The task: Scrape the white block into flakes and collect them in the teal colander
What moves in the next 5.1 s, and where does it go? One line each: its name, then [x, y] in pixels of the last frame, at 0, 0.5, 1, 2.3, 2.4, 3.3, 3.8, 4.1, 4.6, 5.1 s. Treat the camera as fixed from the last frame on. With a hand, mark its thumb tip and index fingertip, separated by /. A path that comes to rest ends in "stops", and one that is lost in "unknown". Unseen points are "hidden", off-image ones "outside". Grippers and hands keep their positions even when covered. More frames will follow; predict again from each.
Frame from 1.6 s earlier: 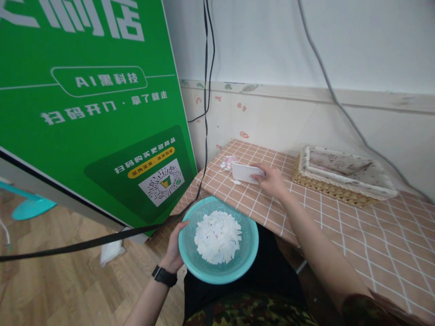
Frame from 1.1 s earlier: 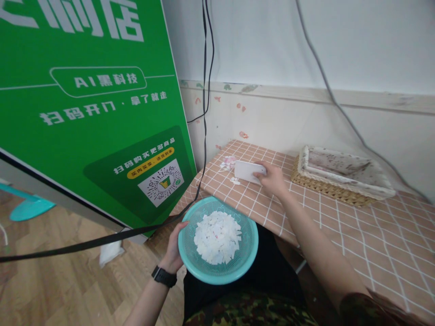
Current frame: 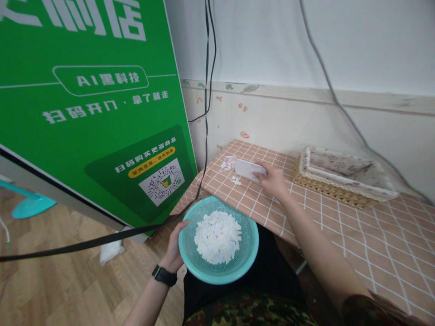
teal plastic colander: [219, 240] [218, 240] [218, 240] [224, 250] [225, 250] [226, 253] [226, 252] [227, 251] [229, 253] [230, 255]
flat white plastic scraper: [250, 169] [248, 171] [248, 169] [255, 164] [255, 165] [255, 165] [258, 176] [253, 179] [250, 183] [251, 177]
left hand: [191, 223]/[195, 224] [191, 224]/[195, 224] [191, 223]/[195, 224] [196, 228]/[201, 231] [198, 229]/[203, 232] [200, 234]/[207, 236] stops
right hand: [257, 173]/[253, 164] [256, 174]/[252, 165] [256, 173]/[251, 165] [261, 165]/[259, 162] [262, 167]/[261, 163] [260, 166]/[261, 167] [263, 178]/[266, 181] [260, 182]/[258, 184] [257, 184]/[257, 186] [257, 178]/[258, 180]

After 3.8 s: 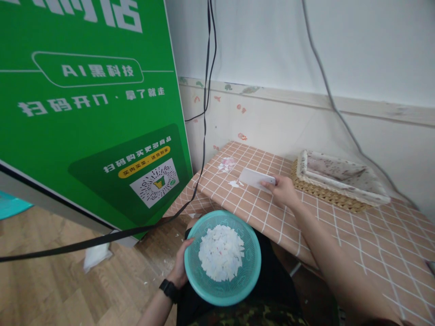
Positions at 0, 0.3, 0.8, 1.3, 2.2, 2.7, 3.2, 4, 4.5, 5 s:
teal plastic colander: [222, 258] [223, 257] [226, 259] [227, 262] [224, 245] [225, 247] [224, 242] [223, 243] [223, 242] [219, 239]
flat white plastic scraper: [257, 179] [251, 182] [248, 186] [250, 180] [257, 182] [252, 188] [259, 181] [253, 193] [246, 192] [248, 182]
left hand: [195, 239]/[203, 241] [195, 240]/[202, 241] [197, 241]/[202, 243] [198, 239]/[203, 241] [193, 223]/[196, 226] [193, 225]/[197, 226] [193, 216]/[199, 218] [193, 219]/[198, 221] [193, 218]/[198, 220] [189, 217]/[193, 218]
right hand: [262, 181]/[265, 184] [259, 185]/[257, 187] [256, 187]/[256, 189] [256, 181]/[256, 183] [264, 184]/[262, 177] [259, 187]/[256, 179] [266, 182]/[265, 174] [261, 195]/[261, 187] [254, 193]/[254, 184] [254, 182]/[255, 174]

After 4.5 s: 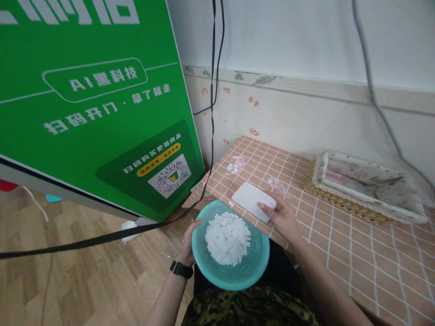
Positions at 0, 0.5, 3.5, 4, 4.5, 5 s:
flat white plastic scraper: [254, 201] [257, 188] [257, 152] [238, 153] [249, 173] [244, 182]
right hand: [262, 204]/[263, 192] [264, 190]/[266, 180] [263, 155]/[262, 156] [246, 154]/[243, 155] [260, 172]/[252, 172] [255, 187]/[253, 183]

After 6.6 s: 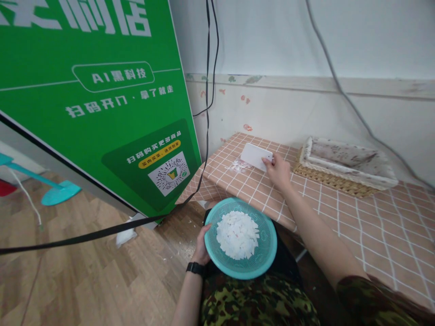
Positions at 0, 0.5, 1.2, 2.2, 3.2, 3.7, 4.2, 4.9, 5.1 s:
flat white plastic scraper: [256, 157] [262, 158] [255, 163] [251, 167] [258, 163] [252, 163] [257, 168] [255, 167] [265, 165]

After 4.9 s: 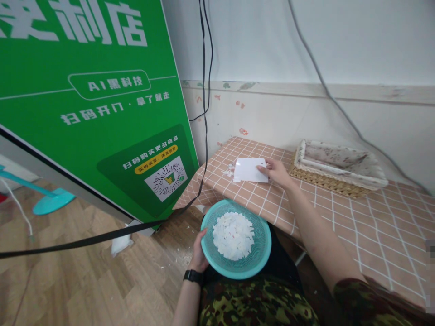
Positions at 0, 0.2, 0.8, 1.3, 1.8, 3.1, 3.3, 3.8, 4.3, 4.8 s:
teal plastic colander: [236, 239] [235, 239] [235, 239] [236, 239] [235, 239] [241, 241] [240, 241] [240, 241] [241, 245] [244, 243]
flat white plastic scraper: [251, 170] [261, 168] [263, 164] [262, 166] [262, 166] [274, 178] [270, 178] [270, 176] [276, 190] [268, 186]
left hand: [208, 230]/[213, 229] [208, 230]/[212, 230] [208, 230]/[213, 229] [209, 230]/[213, 229] [208, 230]/[213, 230] [216, 226]/[222, 225] [216, 226]/[221, 226] [216, 227]/[220, 227] [215, 226]/[218, 225] [216, 223]/[219, 223]
right hand: [260, 167]/[258, 163] [267, 164]/[267, 162] [272, 162]/[271, 159] [270, 162]/[269, 159] [270, 162]/[269, 159] [283, 185]/[285, 188] [280, 187]/[279, 185] [280, 186]/[278, 183] [290, 197]/[289, 200] [282, 191]/[277, 190]

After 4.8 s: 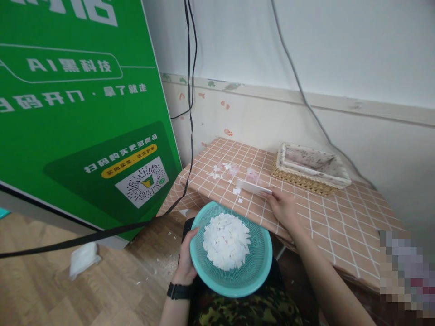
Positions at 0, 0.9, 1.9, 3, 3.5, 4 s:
flat white plastic scraper: [254, 188] [251, 195] [251, 196] [251, 205] [252, 193] [245, 211]
right hand: [267, 194]/[262, 192] [266, 203]/[265, 207] [266, 204]/[264, 208] [263, 213]/[262, 215] [265, 202]/[263, 202] [261, 218]/[255, 216]

